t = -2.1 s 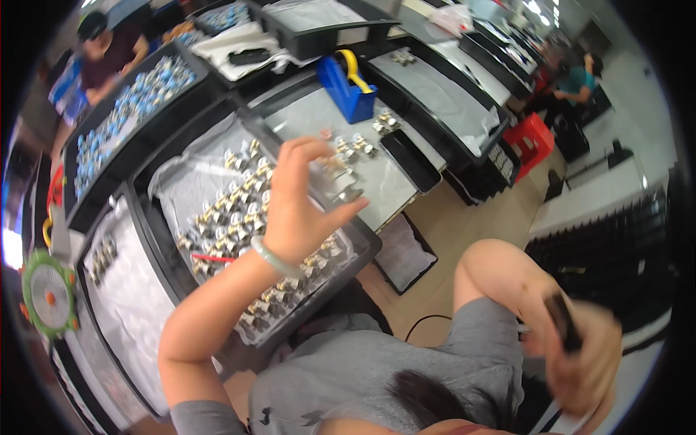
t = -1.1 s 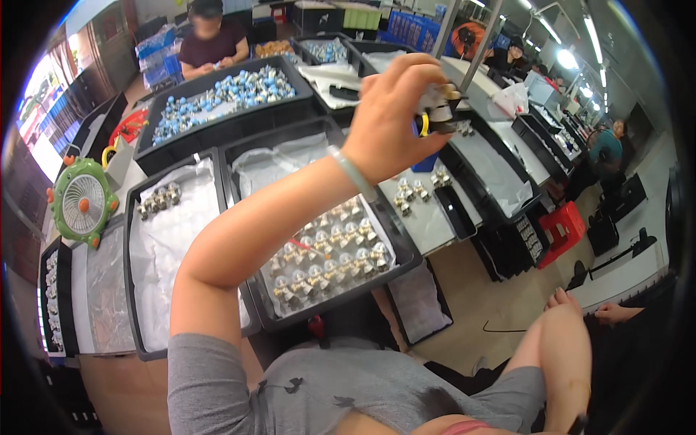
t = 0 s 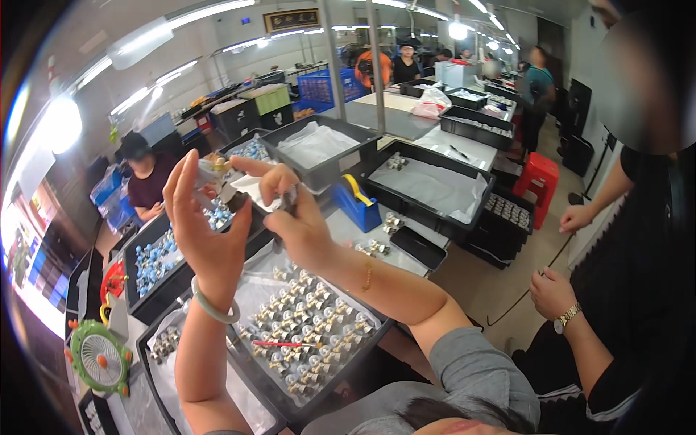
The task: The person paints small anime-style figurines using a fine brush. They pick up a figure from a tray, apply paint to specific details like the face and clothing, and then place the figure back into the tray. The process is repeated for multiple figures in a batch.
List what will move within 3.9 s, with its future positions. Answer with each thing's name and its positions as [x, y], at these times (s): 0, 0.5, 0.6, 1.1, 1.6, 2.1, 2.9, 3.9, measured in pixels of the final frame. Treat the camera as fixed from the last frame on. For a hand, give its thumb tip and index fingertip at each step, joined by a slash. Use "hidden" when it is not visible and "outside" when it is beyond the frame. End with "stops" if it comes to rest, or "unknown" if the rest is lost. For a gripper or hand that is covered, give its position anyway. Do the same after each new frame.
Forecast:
blue-haired anime figurine: [221, 182] [214, 178] [212, 178] [215, 181] [218, 182] [241, 172] [251, 173] [244, 347]
black-handled craft knife: [285, 201] [280, 188] [279, 185] [274, 182] [277, 178] [319, 177] [331, 187] [270, 303]
left hand: [241, 199]/[193, 153] [239, 189]/[189, 146] [238, 187]/[186, 146] [237, 187]/[187, 150] [241, 189]/[193, 150] [264, 178]/[220, 140] [278, 192]/[225, 155] [270, 366]/[223, 334]
right hand: [271, 222]/[271, 201] [264, 214]/[261, 193] [262, 213]/[259, 188] [257, 208]/[253, 182] [261, 205]/[260, 179] [297, 199]/[298, 182] [306, 212]/[304, 188] [264, 298]/[259, 298]

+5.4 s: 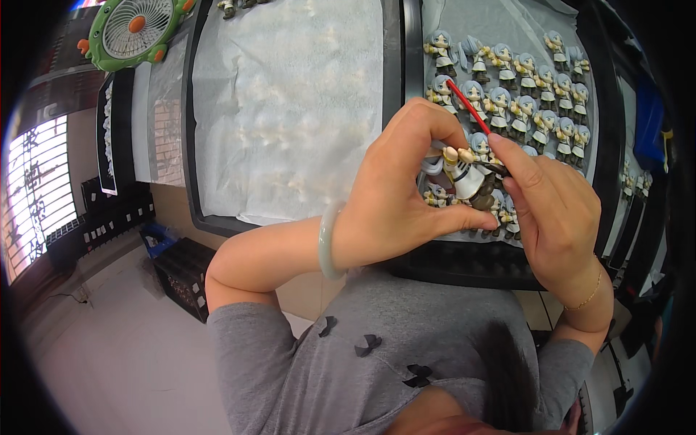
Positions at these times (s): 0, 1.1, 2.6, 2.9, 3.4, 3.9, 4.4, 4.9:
blue-haired anime figurine: [457, 174] [458, 171] [459, 173] [459, 175] [457, 172] [458, 174] [459, 176] [463, 186]
black-handled craft knife: [498, 170] [499, 174] [494, 174] [494, 176] [494, 173] [497, 177] [496, 179] [534, 191]
left hand: [476, 223]/[464, 142] [468, 206]/[458, 138] [470, 209]/[458, 146] [470, 209]/[458, 146] [476, 213]/[455, 140] unknown
right hand: [515, 182]/[498, 141] [522, 189]/[505, 148] [516, 192]/[502, 153] [517, 193]/[500, 154] [520, 192]/[505, 151] [520, 192]/[510, 155] [517, 200]/[508, 163] [541, 208]/[533, 171]

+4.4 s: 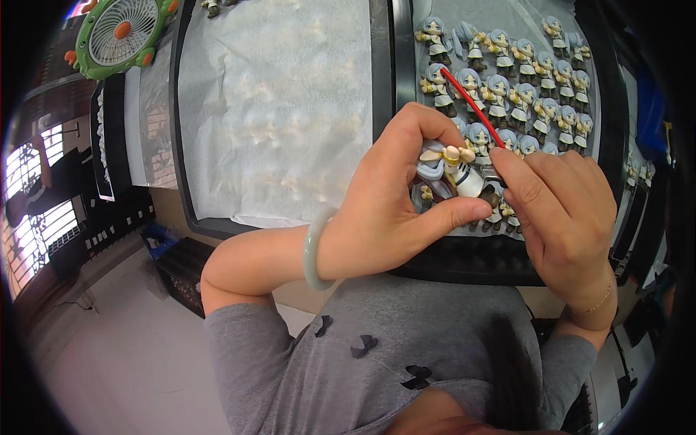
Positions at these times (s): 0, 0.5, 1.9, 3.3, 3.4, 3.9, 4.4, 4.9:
blue-haired anime figurine: [457, 172] [461, 184] [451, 199] [458, 198] [460, 202] stops
black-handled craft knife: [496, 174] [537, 187] [535, 197] [516, 217] [508, 215] [498, 213] [497, 211] [495, 217]
left hand: [476, 217]/[460, 144] [466, 208]/[472, 149] [454, 189]/[470, 172] [460, 193]/[473, 174] [464, 200]/[472, 179] [474, 206]/[473, 182] [475, 213]/[481, 167] [478, 216]/[483, 165]
right hand: [518, 195]/[509, 157] [544, 206]/[536, 166] [524, 223]/[513, 181] [501, 224]/[529, 194] [489, 227]/[532, 207] [479, 219]/[531, 211] [480, 215]/[529, 212] [484, 220]/[528, 213]

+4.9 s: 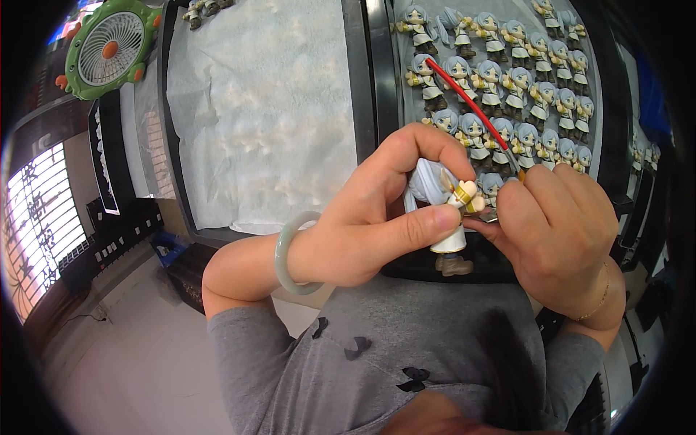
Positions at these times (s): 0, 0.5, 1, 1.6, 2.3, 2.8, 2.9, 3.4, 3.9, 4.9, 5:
blue-haired anime figurine: [448, 209] [449, 209] [433, 162] [452, 175] [453, 196] [455, 195] [455, 195] [454, 201] [454, 207] [451, 213] [449, 213]
red paintbrush: [480, 112] [480, 112] [472, 103] [588, 191] [479, 147] stops
black-handled craft knife: [488, 216] [489, 215] [505, 132] [621, 227] [523, 147] [514, 201] [510, 199] [499, 202] [492, 210] [489, 219] [487, 219]
left hand: [464, 220]/[469, 163] [462, 222]/[471, 161] [433, 156]/[439, 117] [442, 177]/[452, 129] [464, 205]/[477, 145] [462, 202]/[475, 151] [457, 200]/[469, 156] [459, 206]/[465, 170] [463, 200]/[476, 169] [463, 208]/[475, 180] [459, 208]/[472, 180]
right hand: [477, 219]/[525, 211] [476, 218]/[525, 212] [502, 143]/[515, 131] [583, 188]/[583, 162] [527, 153]/[526, 135] [491, 219]/[531, 197] [487, 215]/[530, 197] [484, 214]/[530, 201] [476, 227]/[528, 209] [470, 236]/[521, 216] [470, 233]/[520, 216]

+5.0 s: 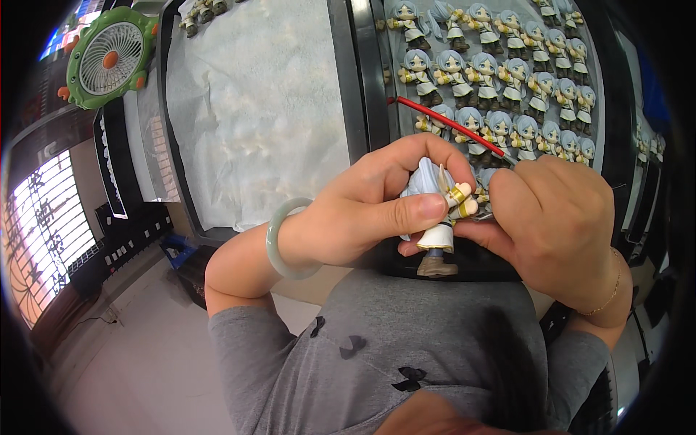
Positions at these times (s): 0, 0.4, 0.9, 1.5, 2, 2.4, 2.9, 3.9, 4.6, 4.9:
blue-haired anime figurine: [440, 211] [442, 208] [437, 197] [421, 139] [419, 146] [436, 173] [449, 198] [451, 200] [448, 202] [448, 205]
black-handled craft knife: [484, 215] [484, 211] [476, 193] [560, 193] [544, 99] [505, 176] [492, 202] [482, 201] stops
left hand: [449, 206]/[465, 176] [451, 200]/[465, 177] [440, 191]/[458, 179] [406, 116]/[425, 99] [439, 217]/[436, 73] [439, 258]/[445, 97] [436, 295]/[460, 119] [435, 298]/[460, 119] [434, 299]/[451, 124] [439, 303]/[440, 129]
right hand: [466, 230]/[518, 211] [464, 227]/[520, 211] [457, 220]/[497, 197] [544, 113]/[524, 99] [546, 96]/[514, 48] [492, 188]/[519, 171] [478, 210]/[526, 207] [478, 217]/[521, 206] [484, 212]/[524, 201] [480, 216]/[522, 201]

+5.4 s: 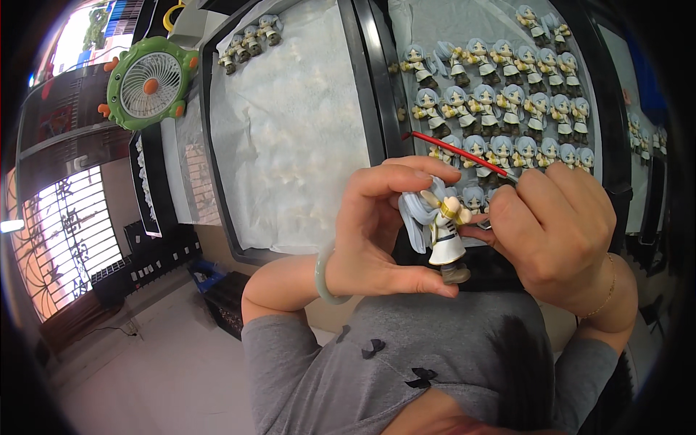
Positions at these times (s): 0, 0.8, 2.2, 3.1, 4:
blue-haired anime figurine: [442, 226] [445, 222] [430, 178] [643, 192] hidden
red paintbrush: [470, 156] [470, 156] [576, 191] [537, 129] [537, 129]
black-handled craft knife: [486, 223] [480, 219] [558, 216] hidden hidden
left hand: [444, 304]/[428, 176] [450, 286]/[426, 174] [441, 227]/[415, 135] [605, 230]/[670, 194] [453, 237]/[467, 216]
right hand: [476, 225]/[519, 209] [479, 220]/[510, 204] [522, 193]/[518, 181] [633, 245]/[642, 154] unknown

